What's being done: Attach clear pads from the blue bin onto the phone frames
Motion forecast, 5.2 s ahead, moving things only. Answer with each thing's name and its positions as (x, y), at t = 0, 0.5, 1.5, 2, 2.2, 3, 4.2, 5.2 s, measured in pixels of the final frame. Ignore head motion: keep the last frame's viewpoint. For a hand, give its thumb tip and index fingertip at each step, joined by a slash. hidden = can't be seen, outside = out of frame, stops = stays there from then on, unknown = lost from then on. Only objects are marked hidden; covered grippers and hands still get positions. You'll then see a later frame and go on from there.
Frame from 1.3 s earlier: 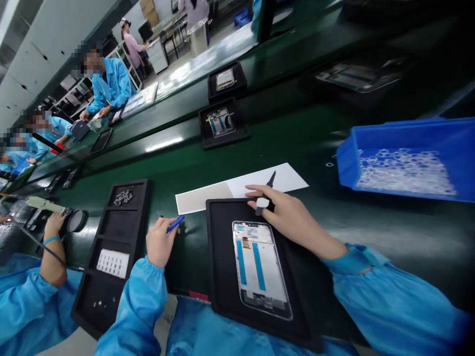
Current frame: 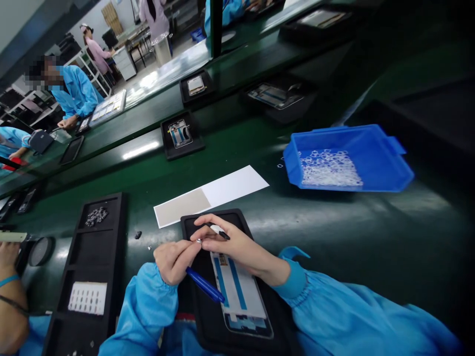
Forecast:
blue pen-shaped tool with cream tip: (203, 285) (160, 281) (166, 237) (170, 227) (172, 226) (164, 226) (200, 237) (207, 238)
black tweezers with white tape: (217, 230) (219, 227) (220, 221) (229, 216) (227, 218) (364, 159) (239, 228) (238, 228)
left hand: (191, 250)/(198, 243) (167, 269)/(183, 245) (182, 235)/(183, 239) (181, 226)/(177, 225) (182, 226)/(177, 224) (178, 223)/(172, 221) (214, 238)/(212, 233) (222, 237)/(219, 233)
right hand: (200, 243)/(196, 226) (201, 238)/(200, 222) (203, 231)/(202, 217) (209, 225)/(209, 212) (209, 229)/(207, 213) (351, 162)/(350, 148) (243, 236)/(230, 231) (244, 236)/(231, 231)

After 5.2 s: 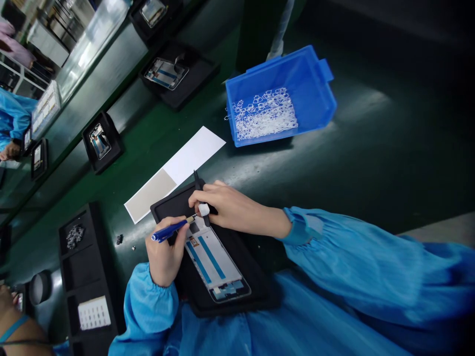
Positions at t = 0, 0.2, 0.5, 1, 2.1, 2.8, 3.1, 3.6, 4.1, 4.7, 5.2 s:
blue pen-shaped tool with cream tip: (171, 229) (172, 229) (184, 235) (175, 238) (186, 243) (173, 233) (175, 235) (184, 235) (195, 243) (197, 240) (181, 185)
black tweezers with white tape: (202, 204) (202, 204) (203, 204) (203, 204) (202, 204) (202, 203) (202, 204) (203, 204) (204, 205) (224, 171) (178, 147)
left hand: (185, 222)/(182, 219) (186, 222)/(182, 219) (191, 225)/(189, 223) (187, 227)/(186, 228) (191, 230)/(192, 227) (187, 225)/(185, 225) (189, 224)/(188, 225) (193, 225)/(194, 226) (176, 234)/(184, 226) (177, 227)/(187, 212) (173, 191)/(173, 178)
right hand: (210, 209)/(195, 211) (210, 209)/(195, 210) (210, 209)/(196, 211) (211, 210)/(195, 211) (210, 208)/(196, 210) (213, 208)/(196, 209) (213, 209)/(197, 210) (212, 209)/(197, 209) (208, 210)/(195, 210) (207, 169)/(193, 166) (162, 151)/(165, 157)

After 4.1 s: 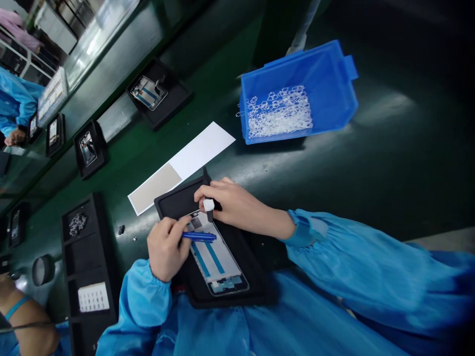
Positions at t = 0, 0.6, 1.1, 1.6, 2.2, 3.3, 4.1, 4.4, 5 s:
blue pen-shaped tool with cream tip: (197, 236) (198, 234) (185, 179) (186, 180) (187, 180) (165, 191) (188, 198) stops
black tweezers with white tape: (208, 200) (233, 166) (186, 140) (183, 145) (185, 146) (224, 189) (220, 200) stops
left hand: (178, 227)/(187, 219) (179, 220)/(190, 206) (177, 185)/(178, 172) (177, 184)/(178, 171) (178, 184)/(179, 172) (169, 191)/(174, 191) (189, 205)/(187, 212) stops
right hand: (212, 205)/(199, 204) (216, 162)/(201, 160) (168, 144)/(171, 150) (172, 151)/(177, 152) (174, 153)/(178, 153) (198, 187)/(217, 191) (198, 202)/(211, 207) stops

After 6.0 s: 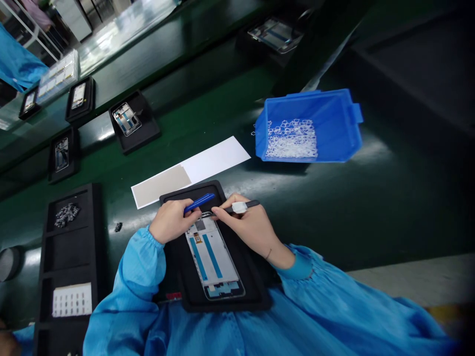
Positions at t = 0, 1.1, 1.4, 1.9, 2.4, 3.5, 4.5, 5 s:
blue pen-shaped tool with cream tip: (198, 203) (200, 203) (200, 203) (160, 258) (141, 241) (116, 158) (231, 290) (129, 244)
black tweezers with white tape: (235, 208) (232, 213) (233, 212) (256, 206) (325, 184) (236, 180) (228, 187) (226, 184)
black tray with phone frame: (212, 250) (212, 250) (212, 250) (212, 252) (189, 214) (143, 110) stops
black tray with phone frame and flex cable: (133, 122) (133, 122) (133, 122) (133, 122) (133, 122) (109, 129) (221, 251) (220, 253)
left hand: (197, 212)/(195, 216) (197, 214)/(197, 215) (197, 214)/(196, 215) (168, 256)/(162, 235) (158, 235)/(144, 214) (111, 165)/(110, 158) (210, 274)/(216, 256) (129, 246)/(128, 239)
right hand: (212, 205)/(221, 215) (211, 209)/(220, 218) (213, 207)/(223, 217) (233, 197)/(232, 195) (281, 170)/(267, 166) (220, 175)/(208, 175) (216, 192)/(208, 177) (215, 192)/(207, 180)

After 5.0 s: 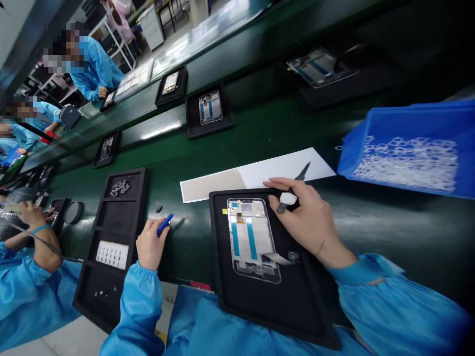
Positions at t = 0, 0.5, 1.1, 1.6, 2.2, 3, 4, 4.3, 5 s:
blue pen-shaped tool with cream tip: (165, 224) (173, 225) (226, 247) (215, 243) (202, 239) (195, 218) (201, 208) (201, 205) (221, 203)
black tweezers with white tape: (292, 192) (289, 204) (259, 216) (261, 215) (264, 211) (267, 210) (278, 196) (272, 202) (268, 206)
left hand: (165, 226)/(165, 220) (180, 222)/(180, 221) (225, 227)/(228, 218) unknown
right hand: (273, 197)/(266, 183) (258, 203)/(254, 193) (234, 218)/(231, 210) (240, 213)/(238, 212) (246, 212)/(241, 207) (246, 213)/(244, 207) (281, 202)/(259, 194) (281, 210)/(256, 202) (278, 215)/(258, 206)

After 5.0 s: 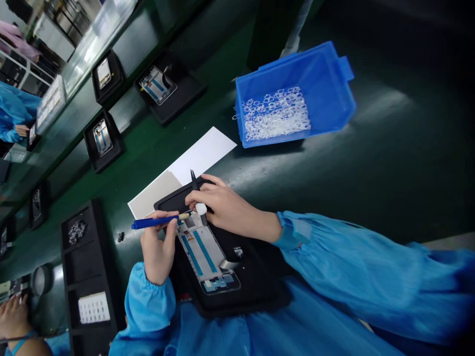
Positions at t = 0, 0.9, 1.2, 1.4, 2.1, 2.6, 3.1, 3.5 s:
blue pen-shaped tool with cream tip: (160, 221) (170, 221) (162, 218) (159, 218) (161, 218) (175, 217) (177, 220) (161, 216)
left hand: (172, 219)/(167, 216) (181, 219)/(179, 215) (175, 217)/(172, 214) (173, 217)/(166, 214) (175, 217)/(170, 215) (187, 216)/(185, 213) (187, 217)/(186, 214) (176, 215)/(170, 213)

